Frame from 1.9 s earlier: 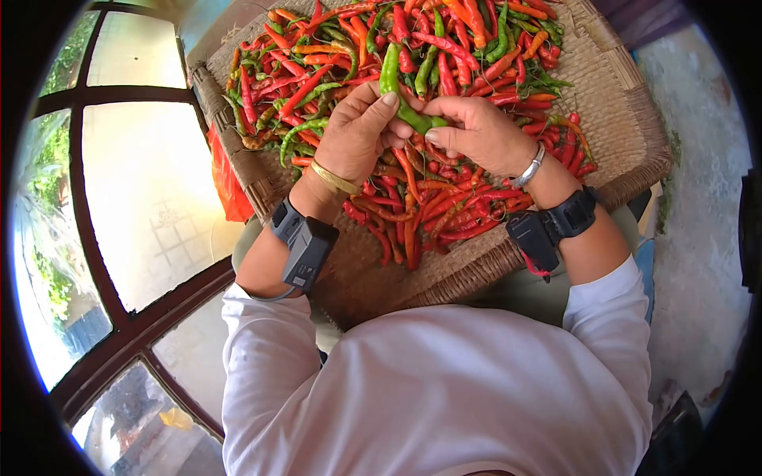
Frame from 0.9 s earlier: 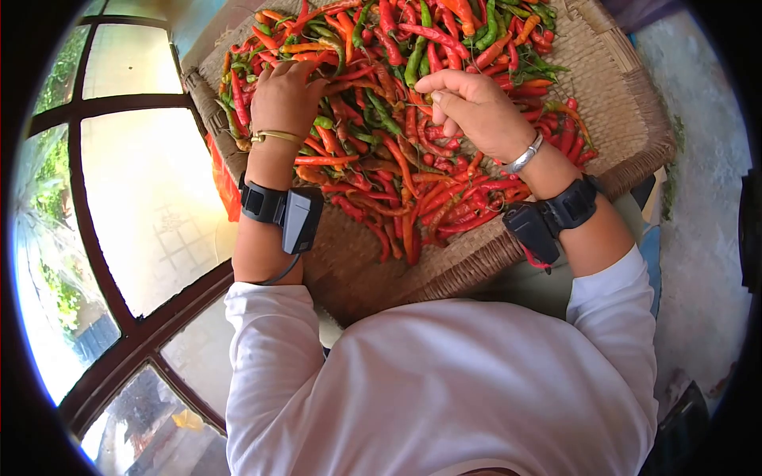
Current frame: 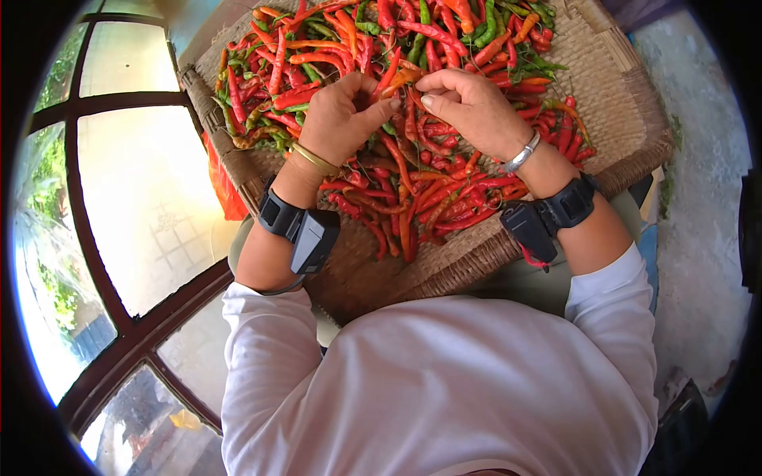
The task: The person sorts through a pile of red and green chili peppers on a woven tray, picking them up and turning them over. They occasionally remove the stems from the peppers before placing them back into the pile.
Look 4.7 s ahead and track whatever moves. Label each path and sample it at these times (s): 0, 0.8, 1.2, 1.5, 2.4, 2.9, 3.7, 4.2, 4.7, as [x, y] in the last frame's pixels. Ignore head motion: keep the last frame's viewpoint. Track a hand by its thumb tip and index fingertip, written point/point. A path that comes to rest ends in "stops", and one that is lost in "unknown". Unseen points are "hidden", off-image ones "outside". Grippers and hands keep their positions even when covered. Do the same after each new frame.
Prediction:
slender red chili: [386, 76] [395, 119] [377, 134] hidden hidden hidden hidden hidden hidden
small orange-red chili: hidden hidden hidden hidden hidden hidden hidden [405, 70] [407, 86]
left hand: [391, 105]/[376, 101] [397, 86]/[407, 91] [369, 73]/[387, 93] [421, 114]/[409, 91] [323, 34]/[328, 21] [414, 144]/[408, 118] [413, 123]/[416, 107] [418, 111]/[421, 98] [393, 87]/[395, 89]
right hand: [425, 100]/[421, 89] [417, 128]/[423, 115] [436, 74]/[423, 72] [451, 64]/[433, 66] [468, 43]/[446, 45] [452, 58]/[434, 60] [425, 104]/[415, 100] [431, 87]/[430, 79] [427, 90]/[422, 79]

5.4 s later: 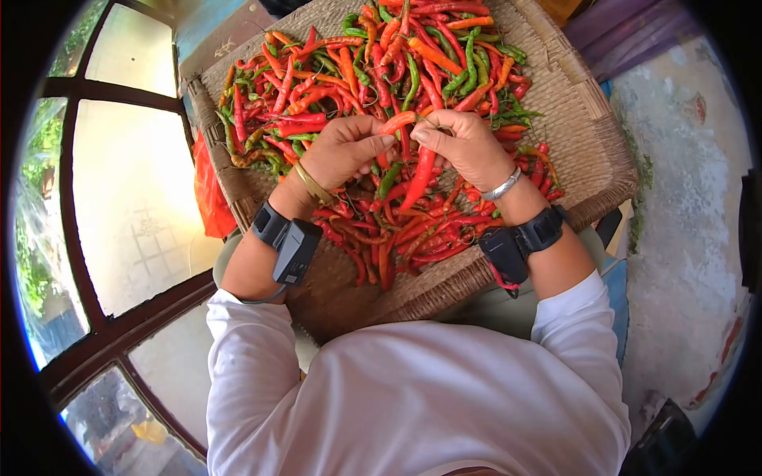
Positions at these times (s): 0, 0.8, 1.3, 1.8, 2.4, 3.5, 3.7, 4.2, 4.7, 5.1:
small orange-red chili: [398, 121] [394, 147] hidden hidden hidden hidden hidden hidden hidden hidden
plump red chili: hidden hidden hidden hidden hidden [412, 245] [411, 239] [425, 228] stops
left hand: [393, 143]/[396, 146] [377, 155]/[381, 159] [354, 52]/[354, 41] [398, 209]/[384, 183] [417, 246]/[408, 224] [419, 253]/[409, 246] [413, 249]/[406, 242] [420, 244]/[416, 246] [426, 248]/[424, 242] [425, 250]/[422, 238]
right hand: [421, 128]/[414, 137] [403, 183]/[404, 163] [434, 187]/[432, 169] [431, 190]/[440, 186] [412, 230]/[414, 231] [420, 230]/[418, 225] [418, 226]/[416, 225] [448, 205]/[440, 200] [434, 211]/[428, 203] [430, 217]/[424, 213]

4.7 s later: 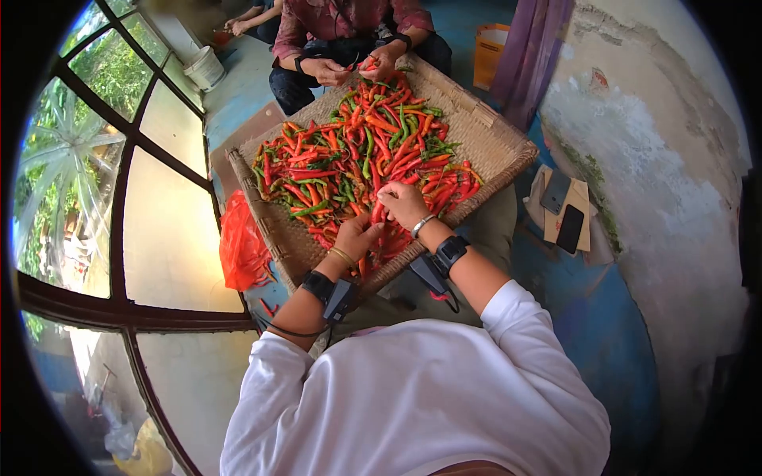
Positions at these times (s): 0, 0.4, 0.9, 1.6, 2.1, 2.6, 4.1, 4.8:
plump red chili: [377, 213] [376, 214] [371, 211] [369, 215] [322, 120] hidden hidden hidden
left hand: [381, 224]/[381, 226] [381, 228]/[381, 225] [365, 213]/[371, 220] [368, 219]/[376, 216] [316, 134]/[322, 144] [323, 210]/[317, 202] [370, 185]/[363, 184] [365, 182]/[364, 184]
right hand: [379, 194]/[378, 197] [376, 197]/[376, 201] [372, 196]/[374, 202] [372, 198]/[373, 205] [386, 178]/[380, 186] [367, 203]/[368, 203] [395, 177]/[390, 179] [372, 204]/[374, 198]

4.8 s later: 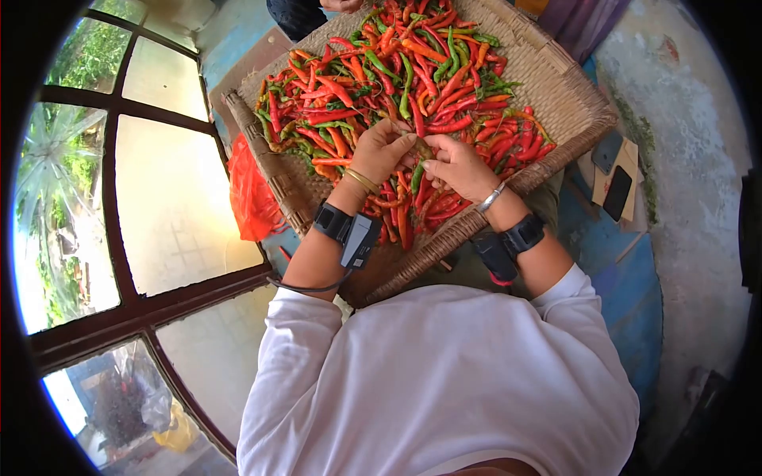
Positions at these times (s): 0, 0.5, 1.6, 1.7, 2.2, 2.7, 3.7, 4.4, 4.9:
slender green chili: hidden hidden [401, 115] [390, 76] [396, 80] stops
left hand: [412, 134]/[409, 135] [429, 164]/[413, 160] [396, 103]/[403, 114] [377, 79]/[390, 85] [426, 171]/[410, 167] [422, 133]/[422, 144] [428, 147]/[409, 148] [425, 174]/[423, 164] [379, 131]/[380, 130]
right hand: [422, 165]/[421, 152] [449, 131]/[441, 134] [422, 167]/[424, 174] [436, 142]/[431, 142] [442, 135]/[437, 139] [425, 165]/[436, 168] [437, 140]/[433, 144] [437, 138]/[441, 151] [451, 123]/[450, 132]

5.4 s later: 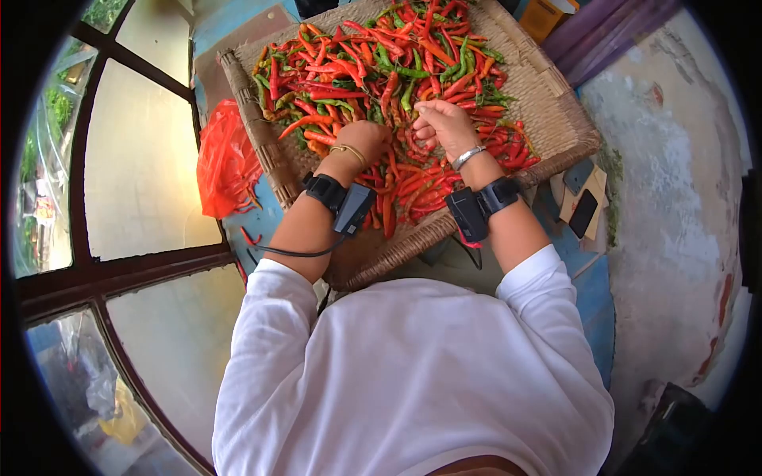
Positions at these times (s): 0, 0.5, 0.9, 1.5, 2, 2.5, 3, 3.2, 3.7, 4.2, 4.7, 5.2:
smooth orange chili: hidden hidden [391, 107] [406, 114] [449, 71] stops
thick red chili: hidden hidden hidden hidden hidden hidden hidden hidden [403, 115] [418, 110] [430, 100] hidden
left hand: [382, 142]/[384, 138] [393, 156]/[401, 150] [401, 112]/[396, 120] [380, 98]/[387, 107] [394, 127]/[392, 112] [341, 100]/[341, 88] [367, 128]/[363, 120] [383, 135]/[382, 128] [403, 120]/[404, 108] [414, 126]/[413, 120] [355, 119]/[349, 114] [365, 126]/[355, 125]
right hand: [422, 103]/[416, 107] [409, 127]/[407, 129] [401, 125]/[398, 124] [408, 124]/[403, 140] [429, 90]/[422, 92] [410, 112]/[410, 111] [408, 114]/[407, 116] [406, 116]/[405, 118] [409, 106]/[405, 96] [430, 90]/[434, 78] [437, 83]/[435, 67] [414, 93]/[406, 101]

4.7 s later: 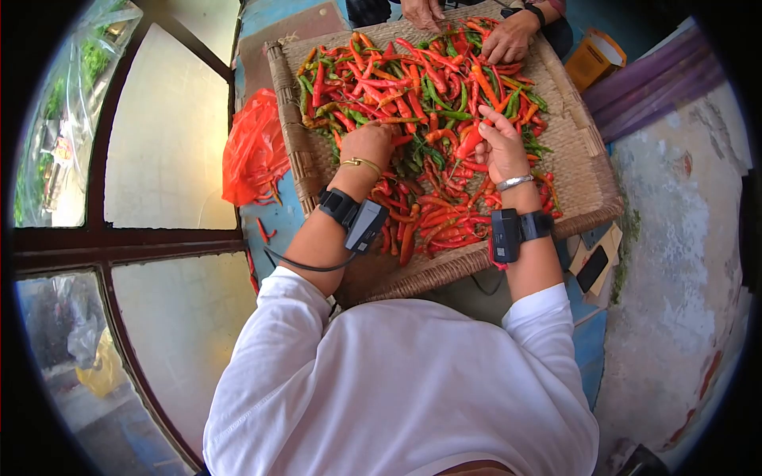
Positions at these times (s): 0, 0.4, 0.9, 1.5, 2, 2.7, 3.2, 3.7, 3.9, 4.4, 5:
short orange-red chili: hidden hidden hidden hidden hidden hidden hidden [431, 148] [441, 160] hidden hidden
left hand: [393, 145]/[388, 139] [402, 154]/[392, 151] [445, 173]/[438, 170] [412, 116]/[410, 126] [383, 107]/[386, 96] [431, 150]/[429, 148] [389, 140]/[389, 124] [432, 160]/[427, 148] [443, 179]/[441, 159] [416, 155]/[403, 151] [434, 167]/[426, 161]
right hand: [481, 126]/[481, 108] [457, 133]/[447, 138] [446, 141]/[443, 153] [521, 113]/[501, 109] [465, 133]/[458, 132] [463, 132]/[451, 143] [485, 124]/[471, 125] [442, 146]/[437, 160] [448, 145]/[448, 157] [487, 127]/[476, 124] [436, 154]/[437, 163]

